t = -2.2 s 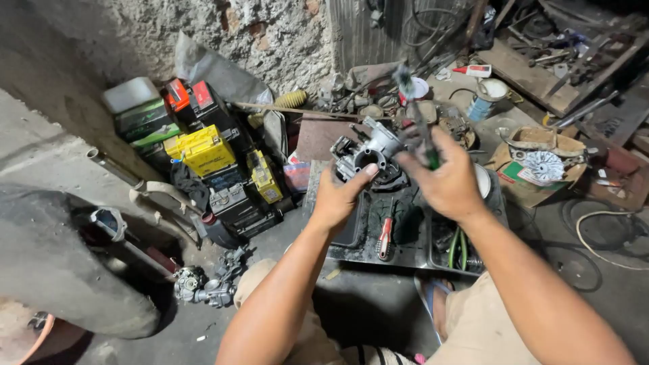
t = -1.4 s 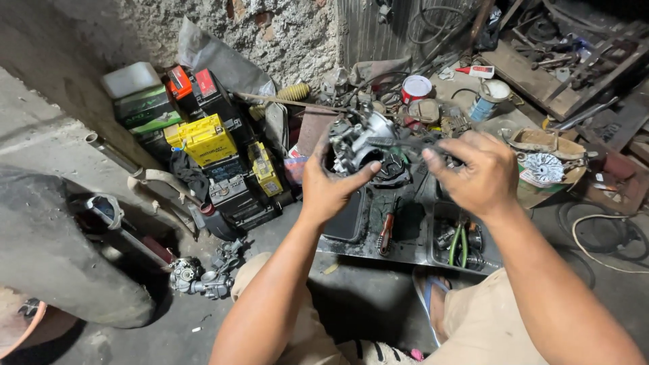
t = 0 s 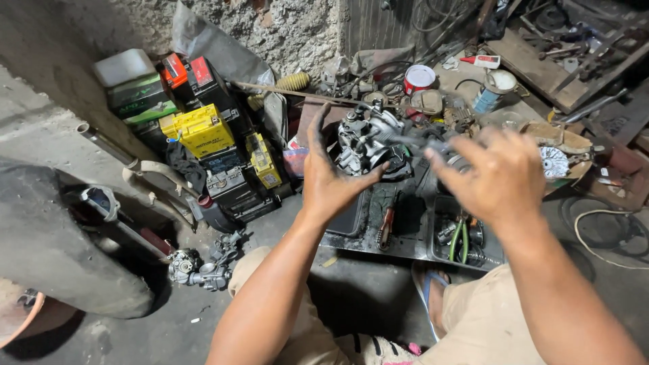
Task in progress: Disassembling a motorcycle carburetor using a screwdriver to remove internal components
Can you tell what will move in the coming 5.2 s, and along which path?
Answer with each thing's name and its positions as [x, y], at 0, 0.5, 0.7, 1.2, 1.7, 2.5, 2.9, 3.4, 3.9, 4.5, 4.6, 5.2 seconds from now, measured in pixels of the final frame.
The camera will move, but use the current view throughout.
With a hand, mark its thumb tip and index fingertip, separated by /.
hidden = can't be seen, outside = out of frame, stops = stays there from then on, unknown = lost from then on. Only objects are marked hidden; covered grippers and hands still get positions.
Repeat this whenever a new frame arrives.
small cleaning toothbrush: [418, 145] [414, 142] [407, 138] [409, 136] [417, 145] [414, 152] [420, 161] [413, 157] [418, 151] [416, 157] [420, 152] [423, 128]
left hand: [385, 168]/[325, 107] [379, 175]/[325, 108] [377, 158]/[314, 103] [372, 161]/[307, 99] [380, 170]/[327, 106] [381, 171]/[315, 109] [372, 168]/[312, 109] [377, 167]/[308, 107] [380, 173]/[316, 110] [379, 160]/[316, 104] [374, 157]/[310, 102] [363, 157]/[319, 117]
right hand: [426, 156]/[449, 141] [429, 162]/[445, 150] [429, 163]/[442, 151] [426, 152]/[433, 146] [431, 168]/[448, 155] [437, 184]/[433, 162] [439, 187]/[434, 169] [433, 185]/[429, 160] [439, 183]/[437, 160] [448, 184]/[441, 169] [455, 182]/[450, 170] [446, 161]/[440, 151]

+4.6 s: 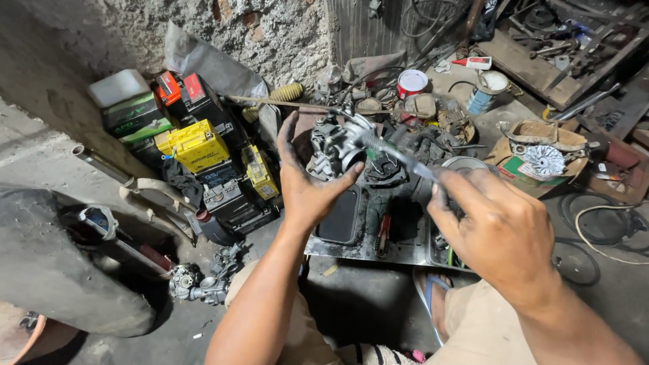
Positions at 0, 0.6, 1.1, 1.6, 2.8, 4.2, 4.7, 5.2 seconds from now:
silver metal carburetor body: [338, 148] [349, 150] [340, 152] [348, 155] [348, 166] [350, 159] [335, 159] [345, 159]
small cleaning toothbrush: [404, 159] [406, 136] [444, 134] [427, 142] [408, 156] [409, 147] [394, 173] [403, 154]
left hand: [359, 166]/[294, 115] [349, 166]/[305, 128] [317, 163]/[320, 164] [309, 138]/[344, 144] [315, 142]/[345, 148] [322, 141]/[354, 155] [307, 140]/[322, 148] [316, 142]/[346, 151]
right hand: [440, 188]/[435, 177] [430, 167]/[424, 157] [462, 146]/[450, 139] [435, 142]/[439, 155] [424, 160]/[442, 156] [428, 158]/[428, 151] [417, 196]/[419, 188] [426, 163]/[427, 159]

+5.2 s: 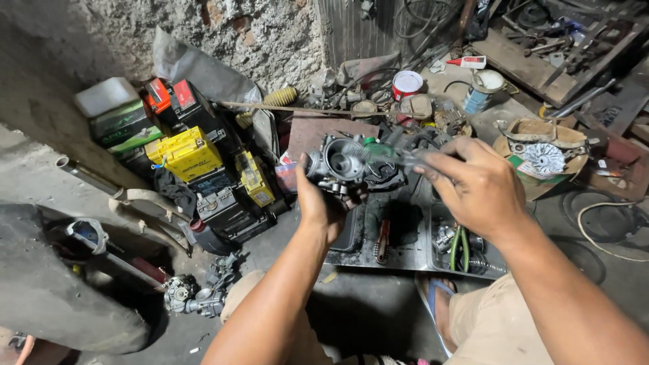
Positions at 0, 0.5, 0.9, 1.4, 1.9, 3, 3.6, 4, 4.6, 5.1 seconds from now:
silver metal carburetor body: [338, 164] [325, 164] [340, 164] [320, 164] stops
small cleaning toothbrush: [398, 158] [388, 187] [390, 168] [395, 168] [387, 184] [362, 171] [367, 165] [378, 156] [378, 153] [383, 154]
left hand: [306, 147]/[338, 156] [291, 150]/[310, 151] [301, 143]/[329, 143] [282, 155]/[304, 148] [284, 154]/[300, 146] [287, 150]/[317, 149] [282, 142]/[320, 143] [281, 141]/[317, 143] [281, 143]/[316, 144] [279, 144]/[311, 139]
right hand: [422, 167]/[422, 162] [405, 206]/[410, 204] [412, 183]/[409, 175] [420, 189]/[418, 181] [402, 209]/[409, 197] [377, 186]/[381, 179] [380, 183]/[384, 175] [389, 174]/[395, 167] [389, 174]/[395, 166] [398, 172]/[401, 165]

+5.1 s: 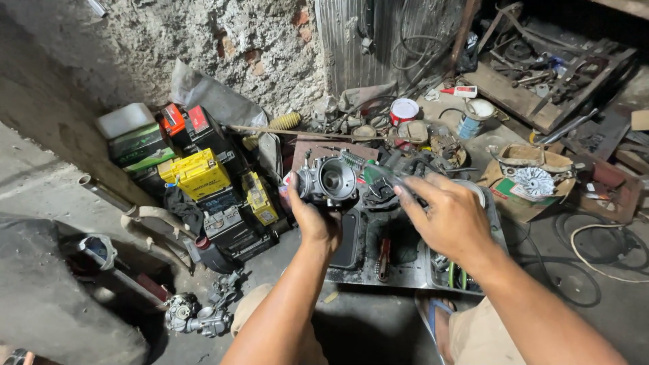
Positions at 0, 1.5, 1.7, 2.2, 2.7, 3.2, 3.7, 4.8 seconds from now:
silver metal carburetor body: [328, 181] [326, 182] [319, 179] [338, 186] [333, 184] [329, 181] [339, 186] [341, 186]
small cleaning toothbrush: [385, 175] [389, 180] [385, 202] [386, 180] [383, 207] [400, 197] [399, 179] [393, 183]
left hand: [292, 166]/[319, 162] [288, 167]/[317, 164] [282, 170]/[310, 165] [299, 167]/[326, 169] [294, 167]/[324, 167] [290, 168]/[320, 167] [301, 167]/[329, 169] [303, 169]/[331, 168]
right hand: [399, 192]/[402, 185] [405, 198]/[412, 189] [408, 217]/[413, 209] [403, 200]/[408, 189] [399, 226]/[407, 217] [414, 214]/[423, 207] [416, 200]/[423, 191] [410, 206]/[417, 193]

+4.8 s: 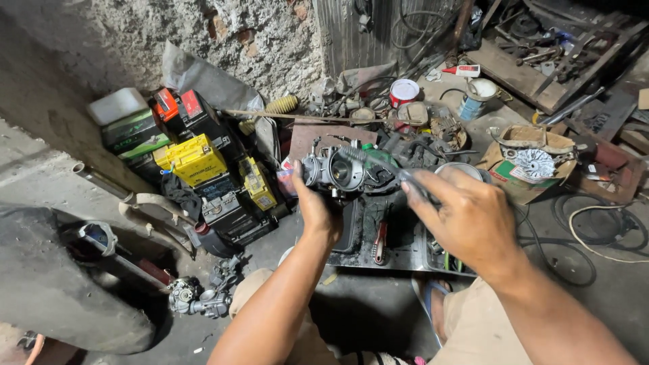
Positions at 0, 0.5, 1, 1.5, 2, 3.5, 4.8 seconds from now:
silver metal carburetor body: [336, 171] [331, 170] [323, 167] [332, 173] [323, 169] [321, 162] [326, 167]
small cleaning toothbrush: [387, 167] [377, 187] [377, 197] [387, 177] [399, 176] [371, 188] [376, 184]
left hand: [296, 154]/[326, 152] [291, 156]/[322, 153] [284, 152]/[314, 151] [294, 153]/[323, 154] [283, 149]/[314, 149] [281, 155]/[310, 155] [285, 154]/[311, 153]
right hand: [404, 191]/[412, 178] [393, 199]/[398, 193] [397, 214]/[404, 207] [393, 189]/[400, 186] [415, 195]/[426, 185] [387, 208]/[395, 198] [391, 199]/[396, 191]

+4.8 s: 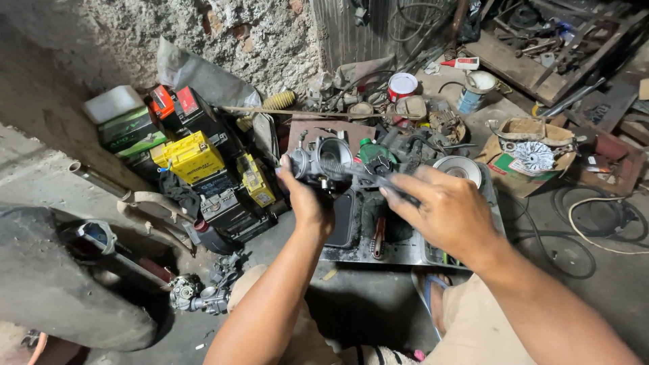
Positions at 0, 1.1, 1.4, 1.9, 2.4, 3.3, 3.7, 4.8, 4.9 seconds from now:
small cleaning toothbrush: [371, 178] [372, 171] [385, 153] [373, 173] [371, 182] [381, 154] [370, 181] [387, 156] [392, 166]
left hand: [280, 150]/[307, 148] [286, 146]/[318, 151] [281, 146]/[311, 148] [286, 151]/[315, 154] [273, 142]/[310, 147] [290, 144]/[324, 150] [284, 146]/[315, 150] [287, 142]/[321, 149] [280, 141]/[314, 145]
right hand: [387, 194]/[392, 186] [382, 187]/[390, 179] [399, 174]/[407, 165] [387, 190]/[393, 180] [392, 197]/[401, 189] [398, 173]/[403, 166] [391, 197]/[399, 189] [396, 174]/[407, 164] [402, 186]/[413, 177]

